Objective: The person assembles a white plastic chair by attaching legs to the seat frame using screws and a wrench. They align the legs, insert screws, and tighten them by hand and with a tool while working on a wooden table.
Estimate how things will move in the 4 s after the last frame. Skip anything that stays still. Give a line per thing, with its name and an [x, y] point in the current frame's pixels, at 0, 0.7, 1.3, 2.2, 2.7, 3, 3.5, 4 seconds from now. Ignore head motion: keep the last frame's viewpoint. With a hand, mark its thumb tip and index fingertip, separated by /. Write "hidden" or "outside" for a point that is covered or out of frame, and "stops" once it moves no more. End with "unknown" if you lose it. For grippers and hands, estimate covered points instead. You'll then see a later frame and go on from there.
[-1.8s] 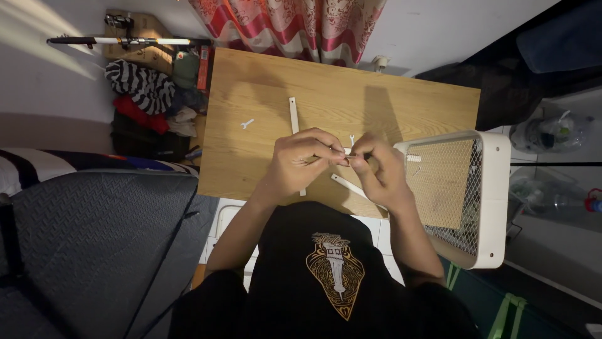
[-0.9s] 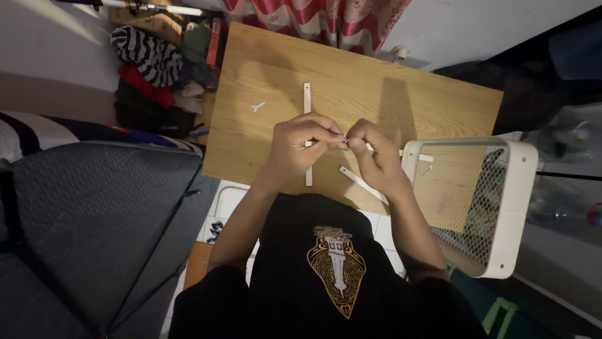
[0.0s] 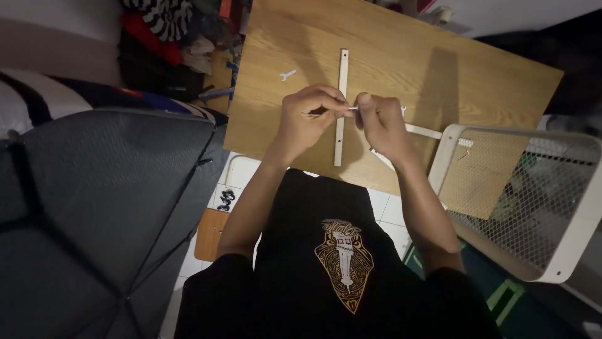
white metal bar: [341, 107] [341, 107] [371, 100] [381, 112] [340, 204] [335, 248] [336, 277] [325, 250]
small silver bolt: [353, 108] [343, 104] [342, 102] [305, 98] stops
small silver bolt: [311, 115] [329, 104] [336, 99] [301, 91] stops
left hand: [342, 108]/[343, 106] [345, 94]/[345, 90] [336, 99]/[336, 93] [372, 152]/[366, 142] [360, 223]/[350, 216] [360, 254]/[352, 252] [355, 281]/[351, 281] [336, 257]/[335, 254]
right hand: [362, 94]/[360, 121] [377, 131]/[380, 129] [356, 130]/[368, 122] [367, 155]/[360, 145] [360, 227]/[354, 220] [364, 258]/[360, 244] [356, 287]/[354, 281] [336, 262]/[339, 257]

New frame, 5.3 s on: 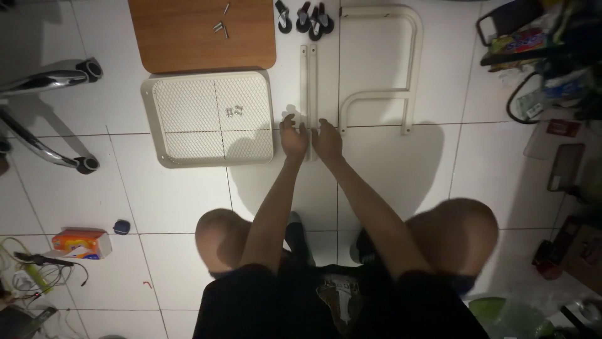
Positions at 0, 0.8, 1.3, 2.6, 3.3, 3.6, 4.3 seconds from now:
left hand: [302, 123]/[293, 114] [429, 279]/[438, 263] outside outside outside outside unknown
right hand: [312, 128]/[320, 117] [456, 272]/[451, 257] outside outside outside outside outside

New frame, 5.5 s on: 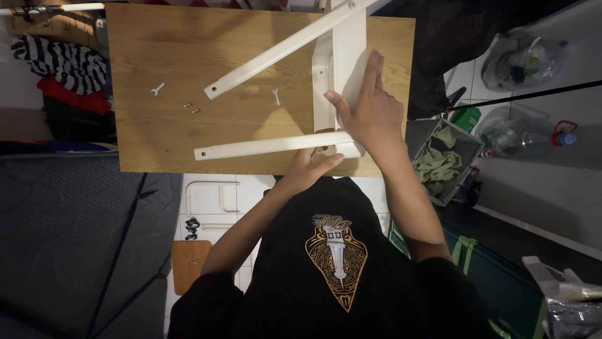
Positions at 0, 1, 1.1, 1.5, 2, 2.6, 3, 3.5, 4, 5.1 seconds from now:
white mesh basket with two attached legs: [340, 77] [370, 93] [371, 94] [361, 94] [364, 91] [385, 83] stops
small silver wrench: [277, 96] [277, 96] [277, 96] [277, 96] [277, 96] [300, 111] [301, 139] [302, 174] [337, 143] [412, 157]
metal hex key: [376, 126] [376, 126] [376, 126] [369, 124] [362, 151] [352, 195] [333, 186] [339, 186] [359, 188] [463, 171]
left hand: [340, 158]/[339, 138] [341, 152]/[344, 142] [343, 151]/[344, 140] [325, 162]/[324, 157] [311, 151]/[311, 147] [308, 134]/[305, 118] [302, 179]/[300, 160] [292, 180]/[297, 178] [328, 150]/[327, 138] [396, 156]/[400, 151]
right hand: [328, 97]/[381, 52] [406, 114]/[405, 114] [385, 124]/[386, 123] [364, 123]/[368, 125] [371, 135]/[378, 132] [355, 200]/[363, 198] [338, 191]/[345, 188] [345, 189]/[352, 188] [362, 191]/[370, 193] [458, 167]/[459, 164]

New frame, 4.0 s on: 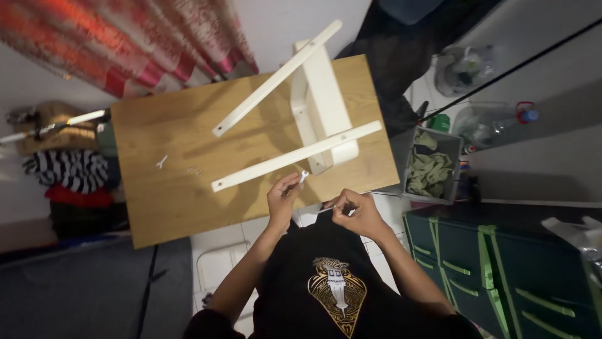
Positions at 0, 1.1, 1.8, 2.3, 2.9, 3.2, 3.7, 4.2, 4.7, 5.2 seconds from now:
white mesh basket with two attached legs: [323, 105] [323, 105] [323, 105] [336, 117] [337, 120] [336, 121] [340, 121] [342, 117] [333, 116] [329, 118]
small silver wrench: [303, 177] [344, 173] [346, 178] [347, 178] [346, 181] [344, 185] [346, 181] hidden hidden hidden
metal hex key: [327, 209] [404, 166] [386, 167] [389, 162] [389, 164] [388, 166] [391, 164] [413, 165] hidden hidden
left hand: [300, 186]/[297, 176] [349, 171]/[352, 166] [355, 178]/[355, 175] [354, 179]/[354, 172] [351, 180]/[356, 179] [356, 185]/[356, 182] [352, 179]/[356, 178] [368, 166]/[368, 166] [343, 170]/[351, 163] [341, 170]/[351, 162]
right hand: [335, 212]/[342, 211] [403, 164]/[404, 161] [388, 171]/[389, 165] [391, 167]/[393, 162] [391, 172]/[392, 167] [390, 174]/[391, 168] [392, 172]/[395, 167] [421, 151]/[413, 143] [379, 159]/[373, 151] [376, 157]/[370, 149]

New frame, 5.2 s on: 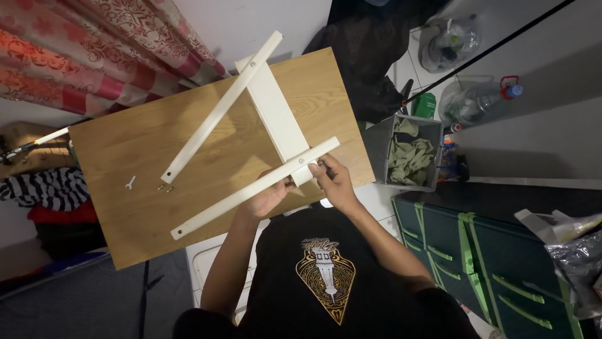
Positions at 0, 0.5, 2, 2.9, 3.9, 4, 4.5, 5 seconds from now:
white mesh basket with two attached legs: [276, 120] [281, 116] [281, 119] [262, 122] [276, 119] [275, 118] [269, 122] [269, 123]
metal hex key: hidden hidden [310, 159] [284, 169] [300, 161] [299, 161] [295, 163] [291, 162]
left hand: [278, 181]/[288, 171] [280, 178]/[294, 168] [307, 170]/[309, 163] [280, 165]/[289, 166] [289, 156]/[295, 153] [289, 156]/[295, 153] [281, 163]/[286, 160] [282, 162]/[285, 160]
right hand: [312, 166]/[308, 156] [318, 166]/[314, 158] [320, 162]/[314, 157] [289, 180]/[289, 169] [308, 167]/[313, 159] [308, 166]/[311, 158] [299, 172]/[301, 161] [310, 161]/[295, 160]

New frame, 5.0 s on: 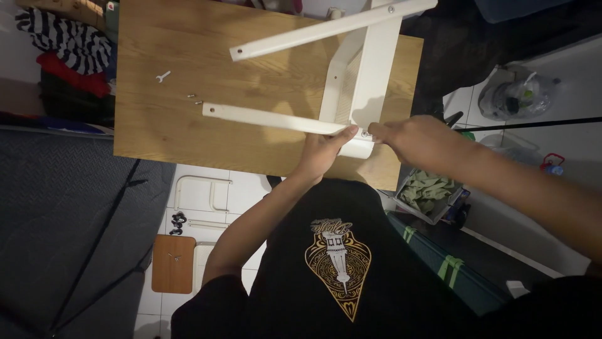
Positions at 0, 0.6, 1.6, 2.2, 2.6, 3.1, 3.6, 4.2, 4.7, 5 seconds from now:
metal hex key: [369, 134] [367, 125] hidden [359, 141] [365, 142] [367, 132] [369, 122] [369, 151] [372, 135] [366, 128]
left hand: [354, 129]/[354, 128] [351, 128]/[352, 127] [351, 138]/[356, 137] [346, 135]/[350, 134] [344, 135]/[350, 132] [346, 133]/[349, 139] [346, 136]/[351, 137] [349, 143]/[350, 141] stops
right hand: [390, 142]/[375, 134] [369, 134]/[371, 122] [375, 146]/[368, 124] [359, 158]/[362, 137] [355, 151]/[372, 135] [388, 143]/[375, 130] [366, 134]/[372, 103] [381, 160]/[364, 145] [383, 146]/[374, 135] [373, 145]/[366, 132]

